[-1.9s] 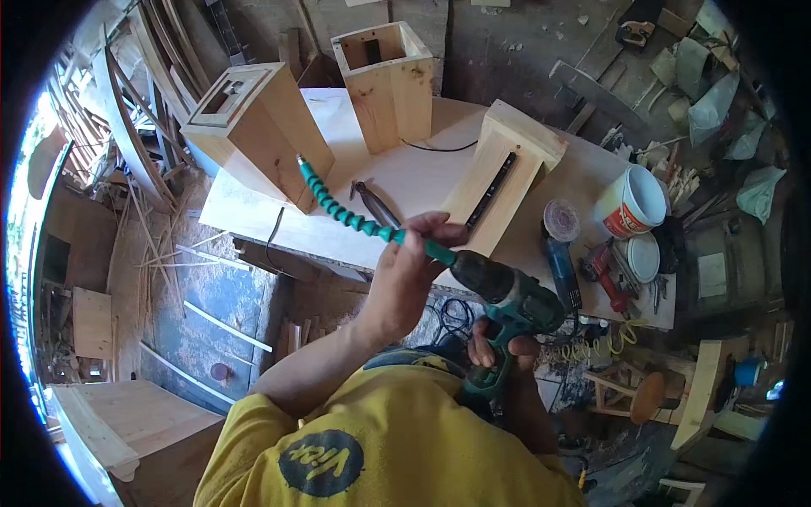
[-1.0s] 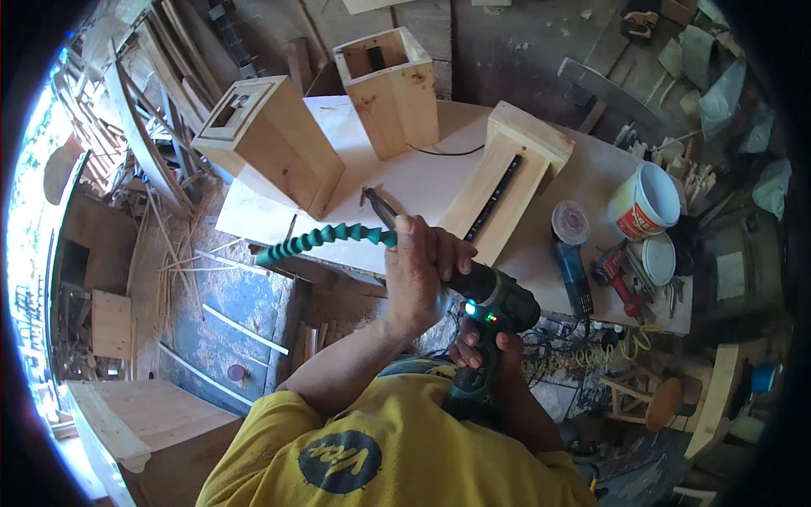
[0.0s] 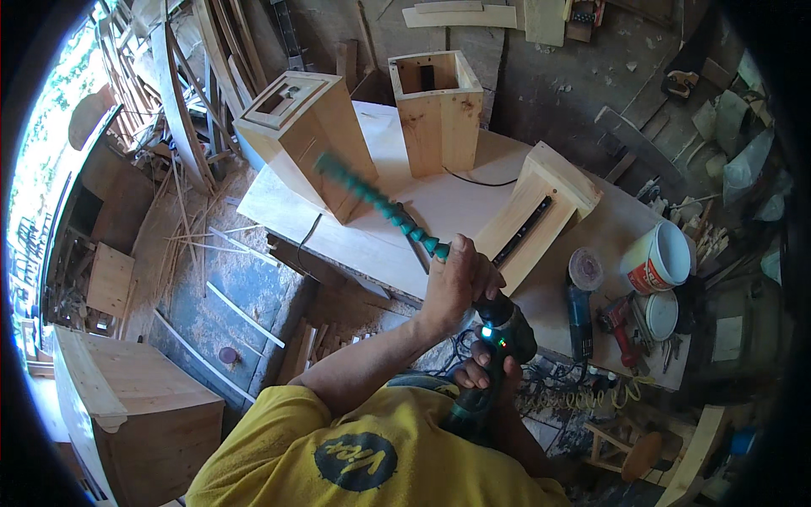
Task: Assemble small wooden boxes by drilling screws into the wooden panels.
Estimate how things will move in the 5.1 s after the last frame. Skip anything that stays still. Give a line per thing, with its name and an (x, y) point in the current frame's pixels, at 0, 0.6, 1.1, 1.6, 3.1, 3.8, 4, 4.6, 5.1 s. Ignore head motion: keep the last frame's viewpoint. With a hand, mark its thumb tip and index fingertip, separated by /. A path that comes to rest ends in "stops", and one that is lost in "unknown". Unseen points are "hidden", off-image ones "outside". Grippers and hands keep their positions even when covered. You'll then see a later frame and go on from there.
green cordless drill with flexible extension: (507, 330) (527, 322) (528, 324) (531, 316) (512, 369) (583, 369) (591, 356) (566, 385) (589, 408)
left hand: (456, 229)/(471, 276) (442, 212)/(478, 239) (452, 210)/(471, 253) (458, 210)/(479, 243) (419, 216)/(438, 218) (431, 191)/(423, 166) (433, 127)/(429, 94) (452, 116)/(445, 106) (474, 249)/(473, 263)
right hand: (519, 359)/(489, 358) (530, 357)/(499, 336) (520, 350)/(497, 319) (514, 346)/(501, 314) (501, 374)/(509, 360) (558, 380)/(567, 358) (559, 374)/(569, 347) (524, 382)/(552, 369) (558, 395)/(584, 387)

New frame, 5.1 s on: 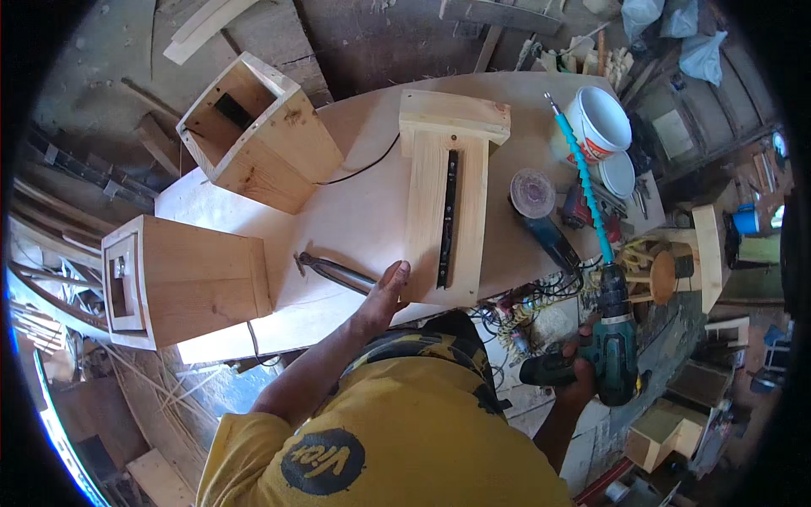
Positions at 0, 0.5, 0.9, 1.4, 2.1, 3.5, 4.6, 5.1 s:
green cordless drill with flexible extension: (615, 351) (644, 274) (649, 268) (656, 290) (643, 327) (644, 282) (640, 211) (632, 213)
open-ended knotty pine box: (262, 137) (262, 137) (262, 137) (262, 137) (262, 137) (262, 142) (323, 229) (371, 291)
wooden drawer with black slide rail: (449, 203) (464, 203) (477, 191) (486, 193) stops
metal pincers: (337, 273) (337, 273) (337, 273) (337, 273) (320, 301) stops
left hand: (408, 267)/(414, 267) (462, 279)/(448, 265) (492, 269)/(469, 255) (404, 257)/(390, 225) (316, 313)/(315, 292) (251, 105)/(237, 103) (256, 204)/(255, 227) (300, 336)/(309, 320)
right hand: (582, 360)/(598, 329) (620, 296)/(622, 265) (627, 290)/(627, 262) (627, 309)/(636, 279) (610, 340)/(616, 308) (621, 300)/(623, 267) (625, 237)/(614, 210) (621, 239)/(612, 206)

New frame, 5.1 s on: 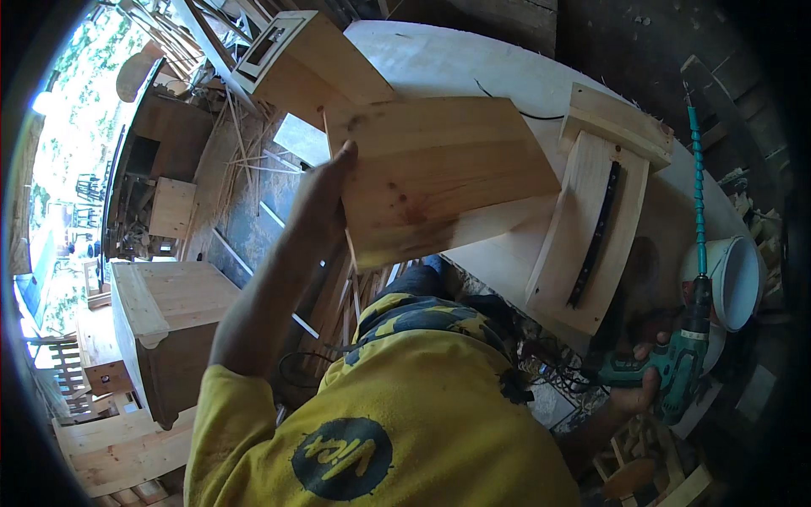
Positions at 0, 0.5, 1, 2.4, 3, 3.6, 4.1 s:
green cordless drill with flexible extension: (682, 364) (637, 417) (556, 487) (470, 489) (460, 472) (423, 441) (433, 434)
open-ended knotty pine box: (437, 175) (413, 206) (418, 214) (476, 211) (446, 230) stops
left hand: (357, 148)/(377, 155) (373, 239)/(398, 235) (413, 243)/(436, 236) (465, 276)/(473, 245) (465, 287)/(471, 275) (465, 266)/(475, 275) (465, 259)/(466, 244)
right hand: (652, 372)/(675, 339) (602, 418)/(637, 390) (523, 478)/(571, 455) (444, 476)/(477, 466) (437, 460)/(466, 450) (421, 446)/(442, 439) (423, 420)/(441, 414)

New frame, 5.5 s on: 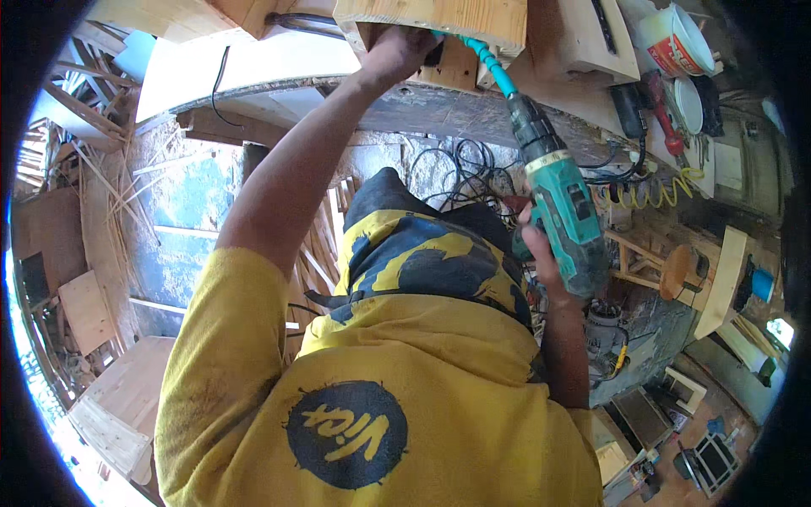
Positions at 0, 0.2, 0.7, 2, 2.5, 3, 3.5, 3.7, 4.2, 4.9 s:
green cordless drill with flexible extension: (564, 205) (578, 210) (574, 202) (557, 169) (557, 167) (553, 164) (555, 166) stops
left hand: (439, 35)/(437, 21) (439, 42)/(438, 27) (437, 40)/(434, 24) (437, 35)/(433, 22) (445, 27)/(442, 11) (442, 20)/(439, 4) (436, 29)/(434, 11) (438, 31)/(436, 13) (428, 26)/(429, 16) (415, 28)/(417, 12)
right hand: (524, 219)/(531, 204) (544, 228)/(545, 211) (542, 219)/(555, 196) (525, 202)/(554, 164) (522, 200)/(550, 160) (522, 199)/(534, 173) (526, 194)/(530, 169) (529, 197)/(531, 174) (526, 199)/(523, 175) (530, 197)/(534, 166)

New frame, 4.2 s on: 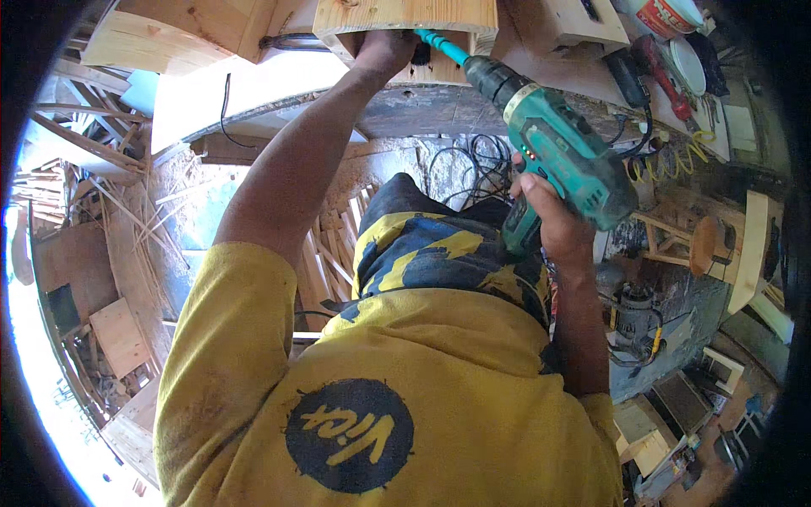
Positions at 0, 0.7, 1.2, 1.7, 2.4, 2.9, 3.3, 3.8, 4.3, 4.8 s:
green cordless drill with flexible extension: (564, 147) (565, 144) (569, 147) (572, 144) (576, 143) (583, 144) (583, 145) (580, 139) (578, 129) (574, 131)
right hand: (527, 180)/(522, 157) (531, 178)/(530, 146) (533, 179)/(534, 147) (536, 177)/(535, 148) (542, 174)/(539, 150) (547, 172)/(542, 158) (547, 174)/(545, 157) (552, 168)/(548, 146) (547, 163)/(545, 152) (542, 165)/(542, 151)

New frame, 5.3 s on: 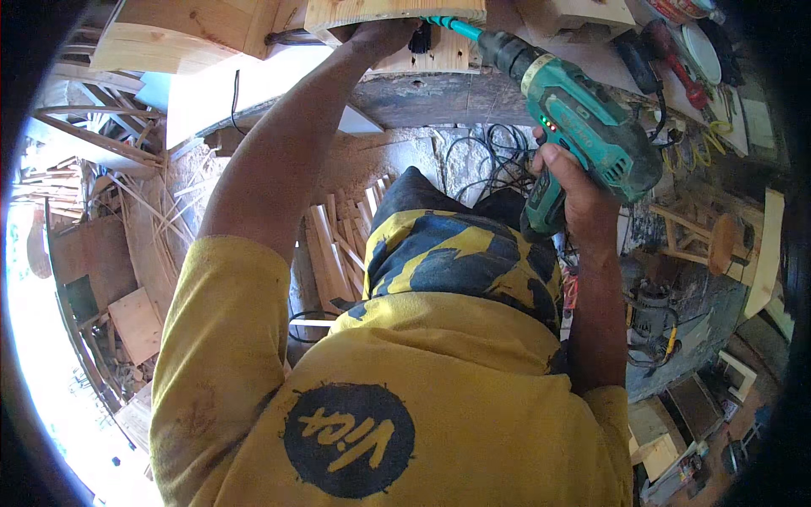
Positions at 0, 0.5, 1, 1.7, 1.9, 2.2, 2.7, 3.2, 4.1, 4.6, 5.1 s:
green cordless drill with flexible extension: (583, 120) (580, 125) (586, 127) (591, 133) (583, 139) (587, 143) (607, 202) (697, 256) (760, 137) (752, 132) hidden
left hand: (412, 14)/outside (413, 17)/outside (417, 25)/(410, 11) (424, 32)/(416, 24) (423, 28)/(423, 21) (423, 22)/(417, 5) (432, 55)/(431, 40) (400, 123)/(403, 123) (294, 36)/(296, 36) (288, 21)/(297, 27) (401, 24)/(428, 31)
right hand: (546, 150)/(544, 137) (548, 154)/(544, 137) (555, 155)/(549, 133) (560, 163)/(557, 136) (555, 171)/(553, 145) (556, 171)/(557, 153) (581, 227)/(596, 186) (660, 312)/(651, 268) (751, 167)/(718, 124) (746, 165)/(713, 123) (759, 128)/(732, 86)

